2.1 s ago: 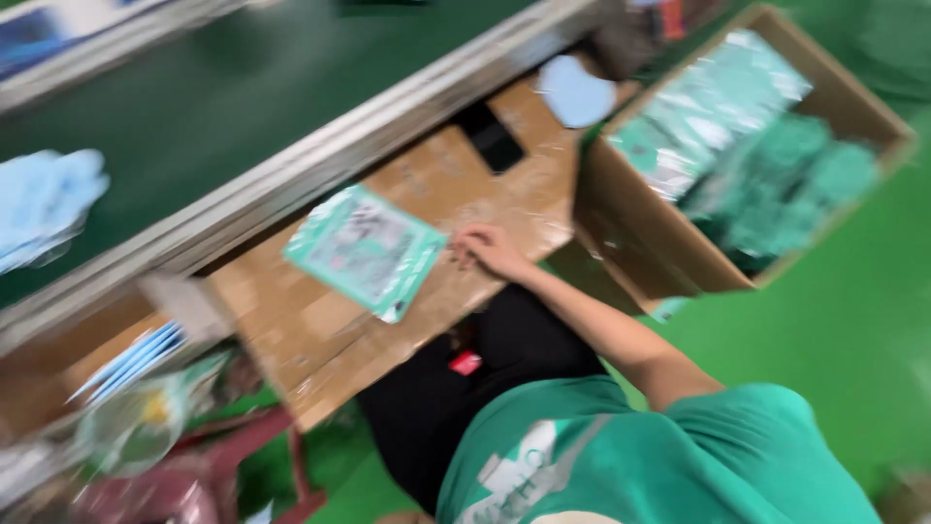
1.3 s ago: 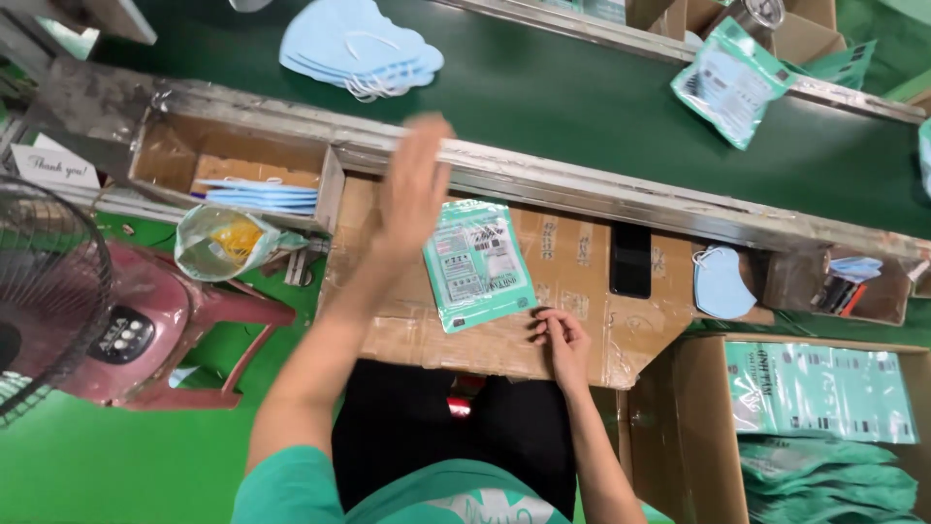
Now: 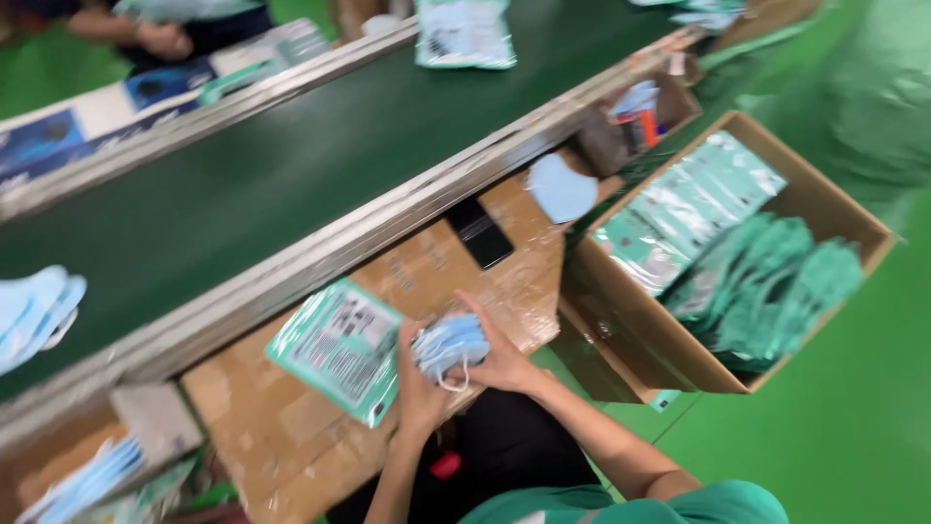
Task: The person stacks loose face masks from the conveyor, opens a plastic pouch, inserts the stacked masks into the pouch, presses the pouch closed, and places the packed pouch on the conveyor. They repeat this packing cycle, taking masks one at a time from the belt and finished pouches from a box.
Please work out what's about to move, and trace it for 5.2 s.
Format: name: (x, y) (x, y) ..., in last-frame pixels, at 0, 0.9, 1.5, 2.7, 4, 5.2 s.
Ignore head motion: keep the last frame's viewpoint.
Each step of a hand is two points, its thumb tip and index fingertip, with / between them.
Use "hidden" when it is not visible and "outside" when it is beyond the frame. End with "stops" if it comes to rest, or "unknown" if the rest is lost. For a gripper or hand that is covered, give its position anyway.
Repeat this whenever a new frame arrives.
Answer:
stack of blue face masks: (449, 345) (438, 357) (405, 380) (357, 353) hidden hidden
green plastic pouch: (340, 349) (337, 373) (332, 357) (341, 357) (391, 432) (449, 372)
left hand: (464, 371)/(410, 325) (403, 399)/(389, 385) (384, 388)/(376, 378) (388, 395)/(378, 384) (346, 438)/(343, 425) (332, 428)/(330, 412)
right hand: (452, 373)/(456, 296) (480, 342)/(477, 319) (422, 355)/(419, 337) (408, 380)/(397, 367) (411, 382)/(414, 377) (492, 318)/(485, 313)

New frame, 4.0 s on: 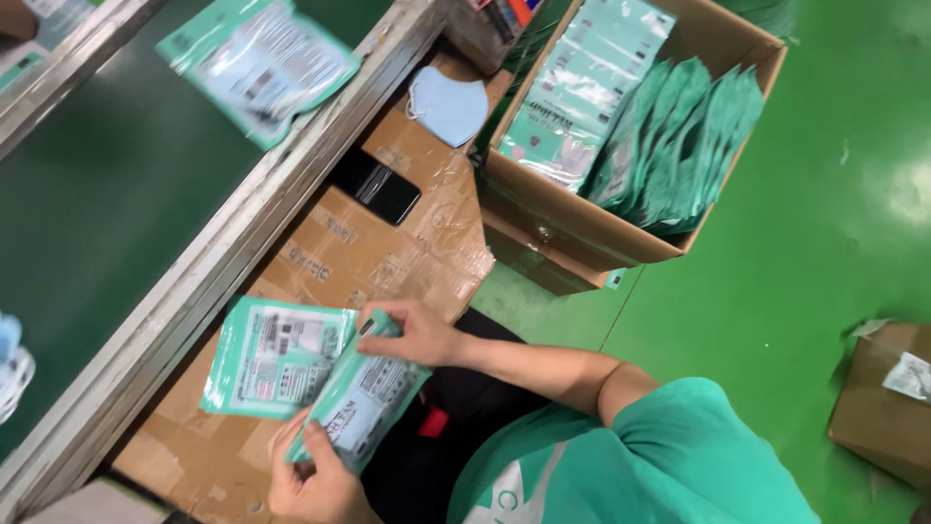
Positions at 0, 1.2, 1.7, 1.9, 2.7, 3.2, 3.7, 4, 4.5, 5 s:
green plastic pouch: (362, 396) (406, 315) (320, 69) hidden hidden hidden hidden hidden hidden hidden
left hand: (314, 422)/(306, 410) (293, 421)/(285, 408) (352, 394)/(317, 380) (343, 396)/(287, 395) (368, 399)/(318, 422) (365, 409)/(316, 432) (357, 418)/(306, 445) (312, 420)/(252, 436) (138, 440)/(51, 453) (5, 464)/outside
right hand: (362, 348)/(365, 341) (432, 250)/(423, 247) (374, 249)/(363, 241) (375, 250)/(366, 238) (381, 317)/(368, 301) (381, 319)/(369, 299) (379, 321)/(367, 303) (372, 308)/(355, 288) (356, 312)/(339, 290) (352, 305)/(335, 284)

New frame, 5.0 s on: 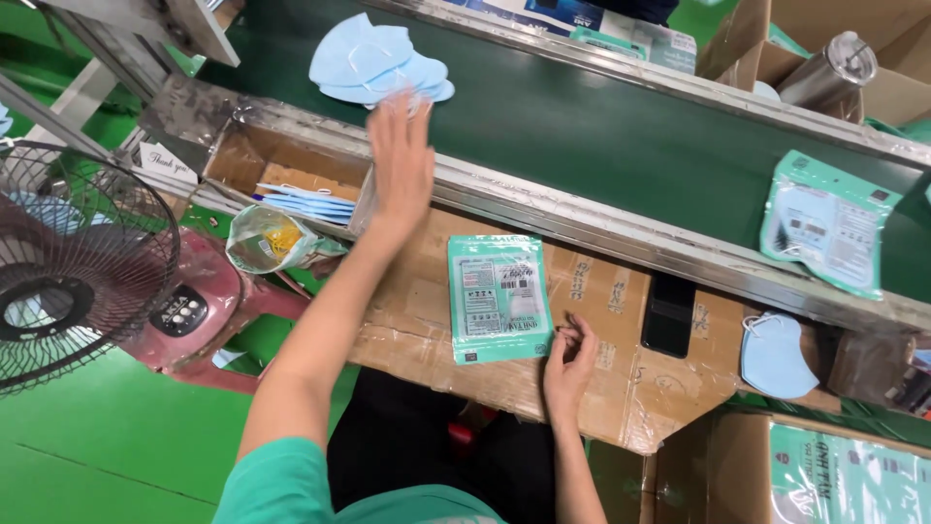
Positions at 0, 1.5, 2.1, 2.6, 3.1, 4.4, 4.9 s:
stack of blue face masks: (377, 65) (594, 390) (619, 379) (537, 368) (544, 371) hidden hidden
green plastic pouch: (499, 298) (499, 298) (505, 298) (508, 286) (556, 299) (543, 368) (547, 414)
left hand: (427, 150)/(423, 99) (572, 417)/(574, 341) (509, 361)/(522, 344) (521, 346)/(526, 334) (522, 343)/(512, 328) (526, 373)/(530, 356) (520, 373)/(521, 357)
right hand: (560, 335)/(574, 316) (570, 403)/(650, 372) (631, 401)/(651, 386) (555, 363)/(560, 348) (563, 361)/(570, 353) (565, 378)/(578, 362) (607, 373)/(606, 373)

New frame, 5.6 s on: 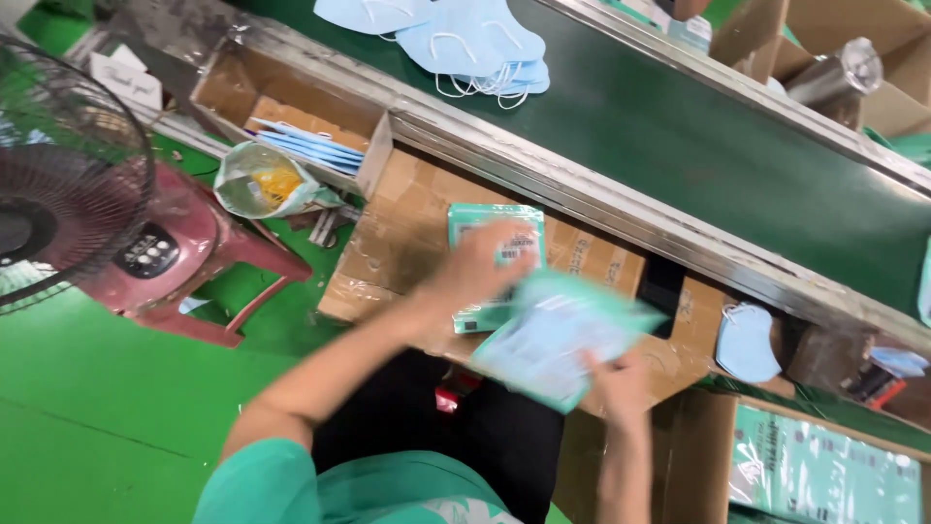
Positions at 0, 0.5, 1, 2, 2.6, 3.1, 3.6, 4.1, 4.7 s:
stack of blue face masks: (474, 47) (513, 80) (604, 368) (568, 334) (632, 353) (540, 331) (572, 338) (559, 312) hidden
green plastic pouch: (496, 259) (496, 259) (496, 259) (496, 259) (530, 247) (521, 246) (606, 264) (542, 250) (570, 321)
left hand: (529, 252)/(528, 229) (546, 117)/(553, 97) (588, 391)/(594, 315) (548, 371)/(554, 305) (522, 316)/(531, 304) (515, 315)/(524, 298) (544, 317)/(540, 293) (522, 314)/(517, 301) (555, 327)/(574, 303)
right hand: (597, 352)/(605, 338) (624, 339)/(632, 323) (612, 358)/(643, 327) (554, 357)/(637, 327) (634, 373)/(632, 360) (548, 330)/(550, 322) (573, 332)/(585, 324) (555, 336)/(552, 318) (546, 350)/(562, 338)

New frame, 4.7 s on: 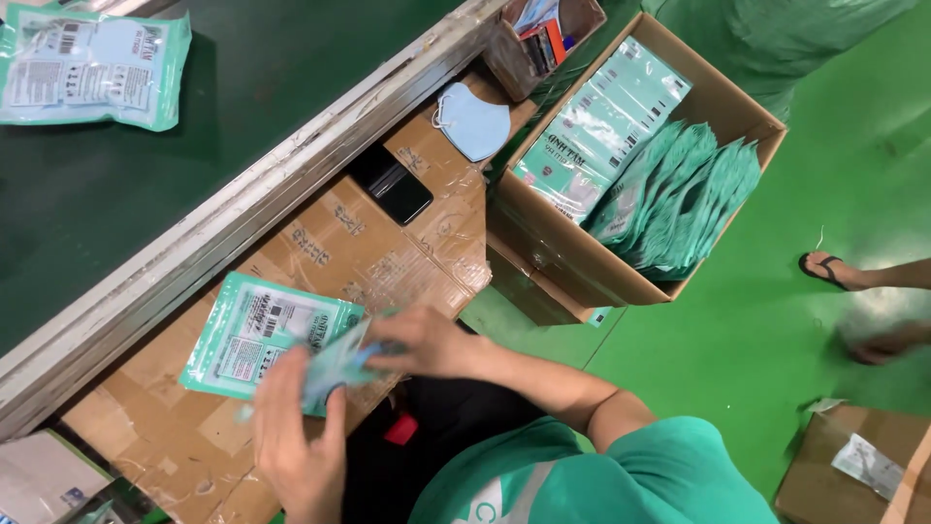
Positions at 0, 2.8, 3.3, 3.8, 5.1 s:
green plastic pouch: (327, 371) (415, 331) (406, 306) hidden hidden
right hand: (374, 360)/(368, 339) (457, 329)/(445, 287) (426, 304)/(430, 291) (385, 216)/(375, 214) (356, 297)/(342, 274)

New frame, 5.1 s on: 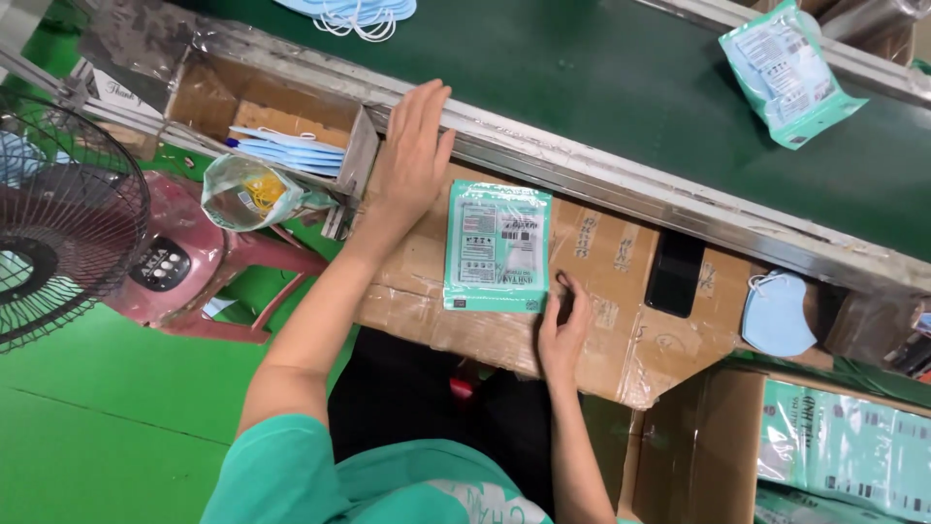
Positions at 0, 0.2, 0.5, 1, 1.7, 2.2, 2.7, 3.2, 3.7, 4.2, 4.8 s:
stack of blue face masks: (349, 12) (349, 12) (349, 12) (521, 76) (583, 317) (580, 319) (524, 303) (531, 334) (549, 324) (548, 261) hidden
green plastic pouch: (498, 246) (498, 246) (498, 246) (498, 246) (498, 246) (498, 246) (488, 215) (520, 252) (501, 239) (514, 260) (564, 304)
left hand: (450, 134)/(443, 90) (451, 140)/(453, 103) (438, 108)/(410, 51) (539, 100)/(551, 87) (548, 346)/(563, 265) (554, 333)/(559, 283) (490, 286)/(488, 271) (515, 274)/(511, 269) (491, 282)/(485, 263) (503, 320)/(505, 310) (549, 303)/(554, 288)
right hand: (554, 296)/(568, 276) (551, 298)/(564, 278) (551, 297)/(563, 278) (581, 293)/(605, 269) (563, 335)/(625, 300) (567, 341)/(602, 310) (534, 310)/(554, 299) (524, 315)/(535, 309) (543, 307)/(560, 295) (536, 316)/(532, 300) (602, 330)/(615, 318)

